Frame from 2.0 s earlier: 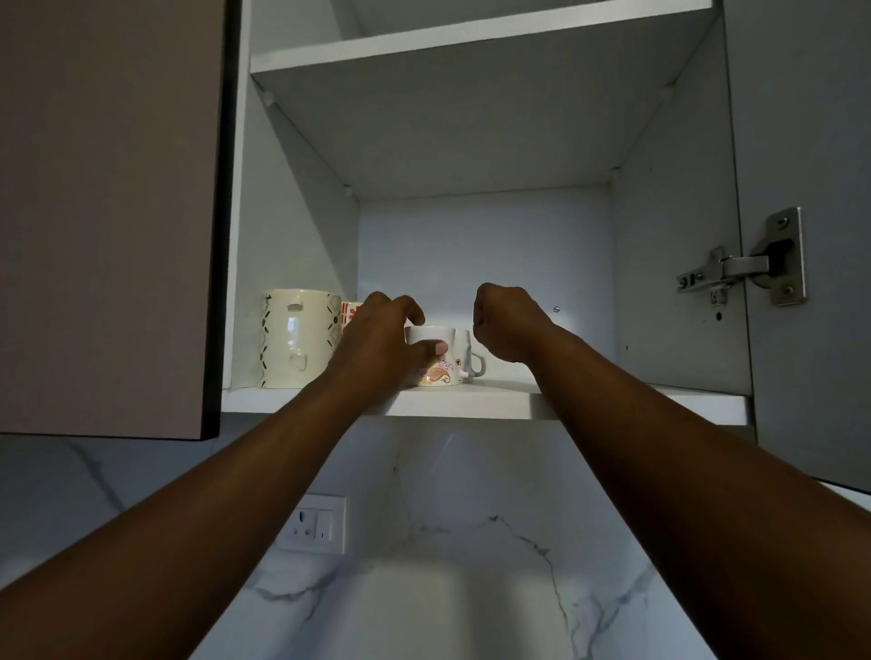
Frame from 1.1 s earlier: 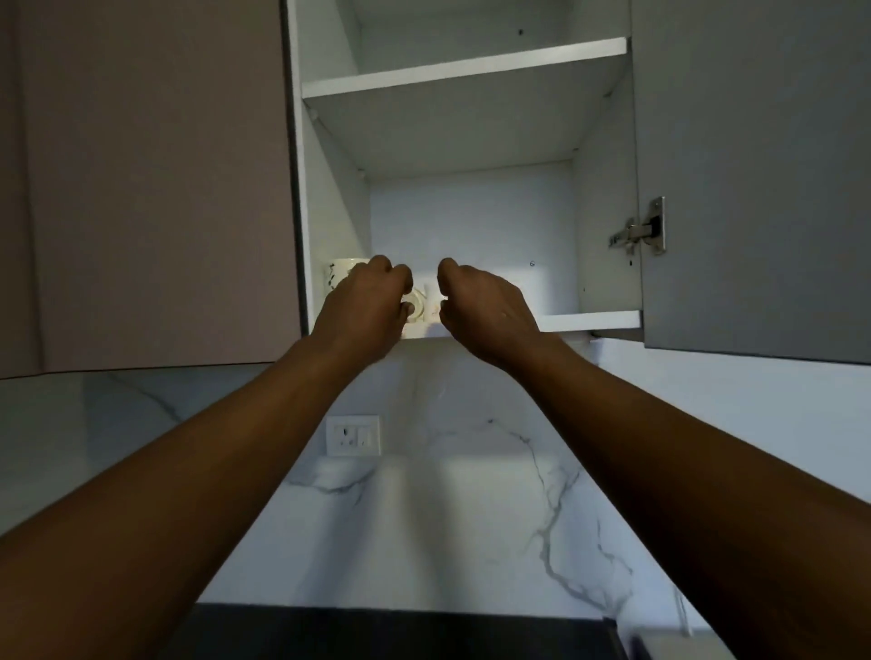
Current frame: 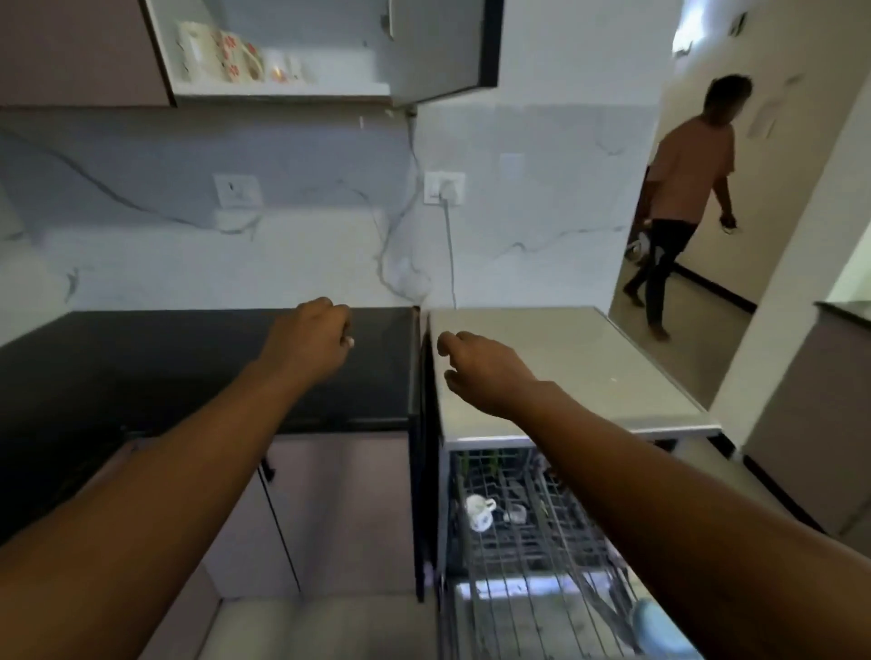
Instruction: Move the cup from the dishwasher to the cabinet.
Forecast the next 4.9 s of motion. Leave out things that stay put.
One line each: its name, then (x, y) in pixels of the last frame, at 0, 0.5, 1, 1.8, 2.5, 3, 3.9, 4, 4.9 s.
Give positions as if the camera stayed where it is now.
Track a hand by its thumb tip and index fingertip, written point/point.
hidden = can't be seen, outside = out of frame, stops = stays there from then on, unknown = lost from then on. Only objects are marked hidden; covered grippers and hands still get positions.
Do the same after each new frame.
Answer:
white cup with blue flowers: (479, 513) (479, 513) (479, 513) (488, 512) (500, 507) (391, 439) (60, 69) (71, 70) (205, 49)
white floral bowl: hidden hidden (658, 544) (621, 538) (586, 523) (493, 462) (278, 108) (264, 106) (290, 19)
left hand: (351, 335)/(341, 329) (521, 521)/(513, 512) (535, 554)/(532, 548) (490, 532)/(485, 501) (509, 518)/(498, 489) (420, 463)/(397, 406) (78, 62)/outside (84, 61)/(37, 11) (209, 50)/(200, 23)
right hand: (450, 368)/(444, 348) (613, 547)/(604, 515) (634, 599)/(620, 577) (620, 561)/(613, 513) (582, 542)/(587, 501) (481, 506)/(505, 419) (236, 130)/(298, 61) (227, 124)/(284, 61) (260, 32)/outside

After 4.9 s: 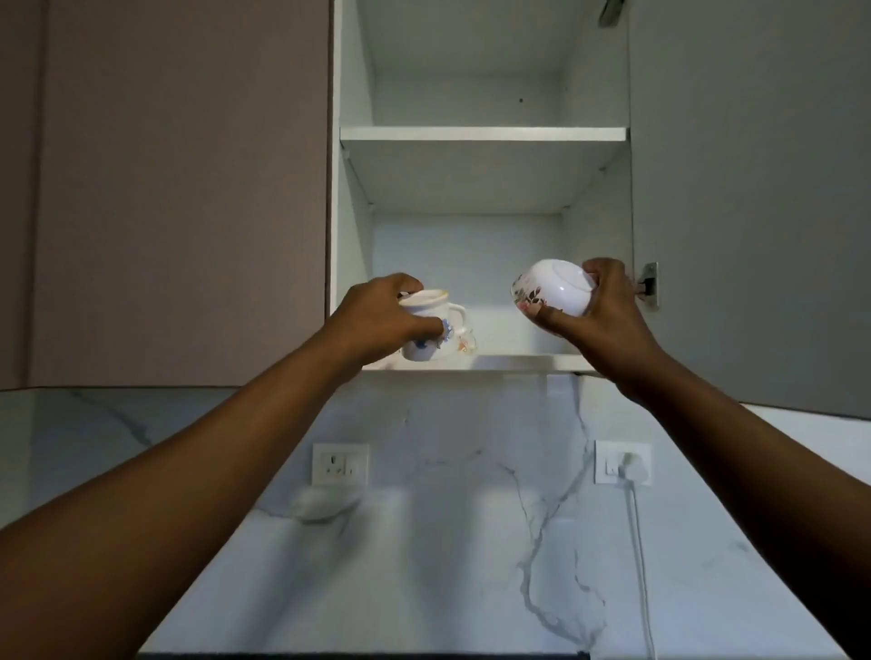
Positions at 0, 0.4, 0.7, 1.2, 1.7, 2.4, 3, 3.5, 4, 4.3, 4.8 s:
white cup with blue flowers: (427, 325) (449, 326) (441, 335) stops
white floral bowl: (553, 290) (530, 308) (531, 327) (541, 342) (549, 341) (552, 339) (559, 343) (559, 343) (559, 343) (559, 343) hidden
left hand: (445, 329)/(428, 296) (463, 332)/(448, 307) (458, 339)/(441, 325) (454, 340)/(445, 318) (453, 336)/(444, 310) (455, 338)/(450, 303) (456, 320)/(452, 292) (441, 325)/(445, 294) (405, 465)/(408, 408) (405, 598)/(402, 495) unknown
right hand: (528, 307)/(578, 266) (514, 318)/(539, 293) (519, 333)/(534, 308) (526, 349)/(544, 333) (535, 345)/(554, 333) (546, 350)/(555, 324) (559, 318)/(553, 319) (524, 324)/(517, 312) (504, 440)/(492, 413) (576, 554)/(552, 505) unknown

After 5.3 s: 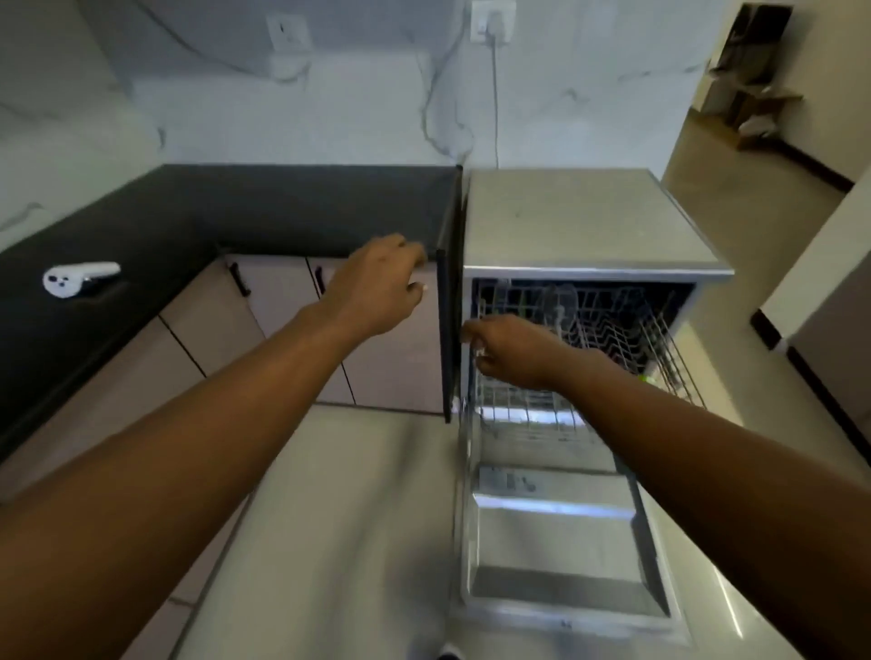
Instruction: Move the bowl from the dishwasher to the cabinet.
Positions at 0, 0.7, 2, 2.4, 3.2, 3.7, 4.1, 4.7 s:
light blue bowl: hidden hidden (647, 418) (645, 398) (343, 191) outside outside outside
round green bowl: (644, 391) (644, 391) (631, 356) (637, 349) (427, 176) outside outside outside
left hand: (424, 278)/(423, 255) (583, 382)/(580, 370) (633, 442)/(650, 411) (645, 425)/(636, 385) (359, 241)/(294, 160) (154, 28)/outside outside outside
right hand: (476, 354)/(463, 336) (635, 406)/(623, 385) (629, 372)/(632, 338) (631, 358)/(641, 330) (414, 216)/(442, 139) (246, 20)/outside outside outside

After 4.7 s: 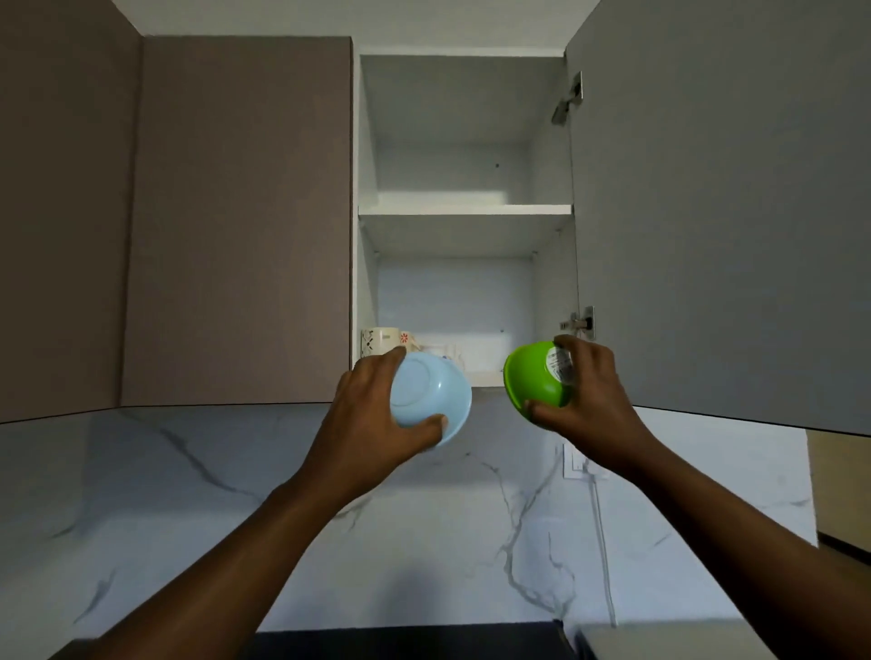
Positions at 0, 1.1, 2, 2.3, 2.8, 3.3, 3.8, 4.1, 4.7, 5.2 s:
light blue bowl: (429, 397) (493, 347) (486, 363) (486, 362) (485, 363) (484, 359) (483, 365) (482, 365) stops
round green bowl: (539, 380) (539, 360) stops
left hand: (445, 418)/(402, 341) (509, 353)/(497, 321) (500, 360)/(489, 350) (500, 360)/(488, 349) (501, 360)/(489, 342) (503, 353)/(484, 350) (499, 361)/(480, 351) (497, 361)/(480, 350) (490, 339)/(481, 328) (452, 367)/(463, 355)
right hand: (526, 410)/(554, 341) (524, 364)/(534, 346) (520, 363)/(530, 355) (517, 367)/(529, 361) (519, 364)/(529, 357) (516, 352)/(529, 351) (518, 364)/(529, 357) (518, 365)/(527, 356) (505, 343)/(512, 331) (480, 382)/(478, 364)

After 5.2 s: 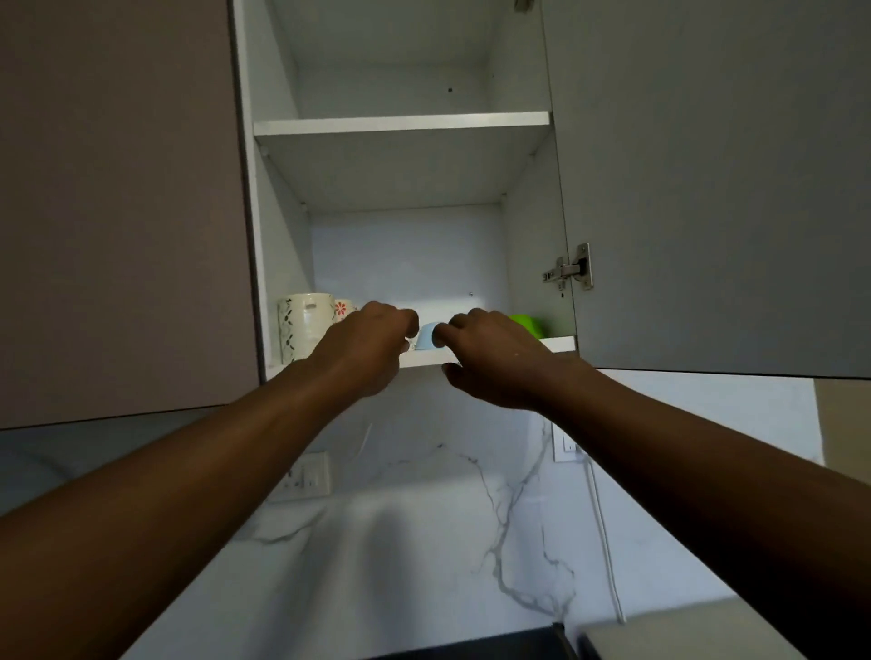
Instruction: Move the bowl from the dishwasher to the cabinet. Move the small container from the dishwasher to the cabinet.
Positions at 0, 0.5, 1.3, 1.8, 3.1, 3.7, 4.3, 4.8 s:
left hand: (398, 339)/(414, 320) (401, 454)/(403, 422) unknown
right hand: (440, 357)/(436, 332) (527, 503)/(506, 458) unknown

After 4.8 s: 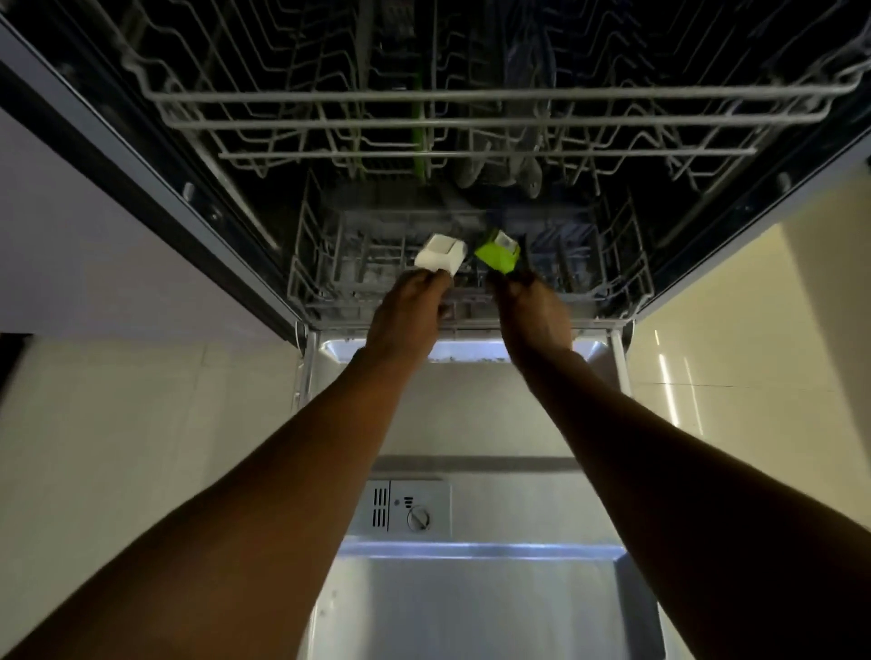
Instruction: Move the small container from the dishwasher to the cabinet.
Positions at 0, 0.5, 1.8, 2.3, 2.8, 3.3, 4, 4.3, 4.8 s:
lower wire dishwasher rack: (470, 252) (472, 381) (474, 530) (474, 530) (474, 530) hidden hidden hidden hidden
small white square container: (441, 254) (441, 254) (441, 254) (444, 561) (441, 555) outside hidden hidden hidden
small green square container: (498, 252) (498, 252) (498, 252) (512, 557) (547, 573) (308, 224) hidden hidden hidden
left hand: (440, 303)/(445, 284) (442, 550)/(434, 560) outside/(428, 645) (481, 636)/(424, 568) outside/(419, 585) unknown
right hand: (491, 280)/(500, 280) (506, 584)/(500, 560) outside/(527, 636) (503, 642)/(534, 571) outside/(576, 603) unknown

